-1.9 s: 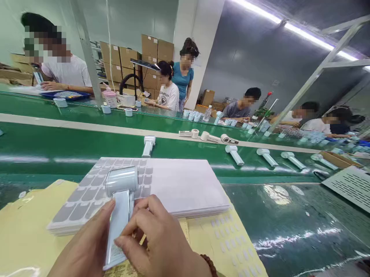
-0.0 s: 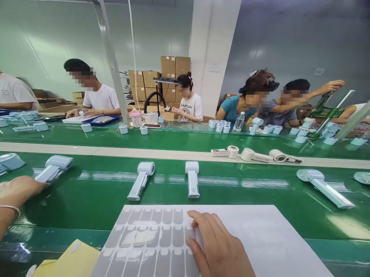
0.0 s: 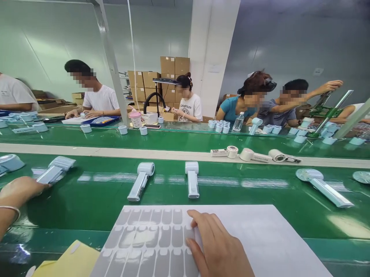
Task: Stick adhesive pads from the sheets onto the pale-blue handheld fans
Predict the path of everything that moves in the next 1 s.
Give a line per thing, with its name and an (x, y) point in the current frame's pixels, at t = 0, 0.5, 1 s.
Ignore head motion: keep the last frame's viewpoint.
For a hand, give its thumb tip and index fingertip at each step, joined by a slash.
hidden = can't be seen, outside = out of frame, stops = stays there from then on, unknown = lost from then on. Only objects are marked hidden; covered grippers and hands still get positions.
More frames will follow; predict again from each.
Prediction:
right hand: (198, 237)/(188, 214) (192, 238)/(185, 203) (192, 247)/(195, 205)

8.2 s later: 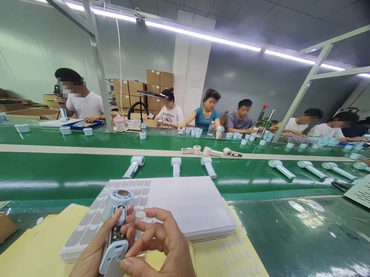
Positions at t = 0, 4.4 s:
pale-blue handheld fan: (116, 227) (132, 241)
left hand: (121, 219)/(124, 211) (134, 226)/(132, 219)
right hand: (120, 274)/(139, 218) outside

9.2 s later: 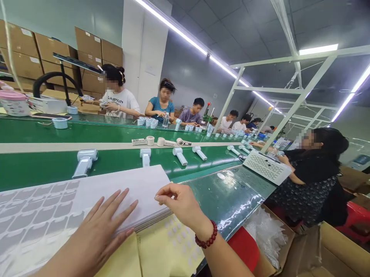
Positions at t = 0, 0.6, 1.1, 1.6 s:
yellow sheet of printed labels: (136, 255) (136, 255) outside outside
right hand: (156, 198)/(155, 200) (86, 205)/(89, 206) outside/(130, 224) outside/(141, 224)

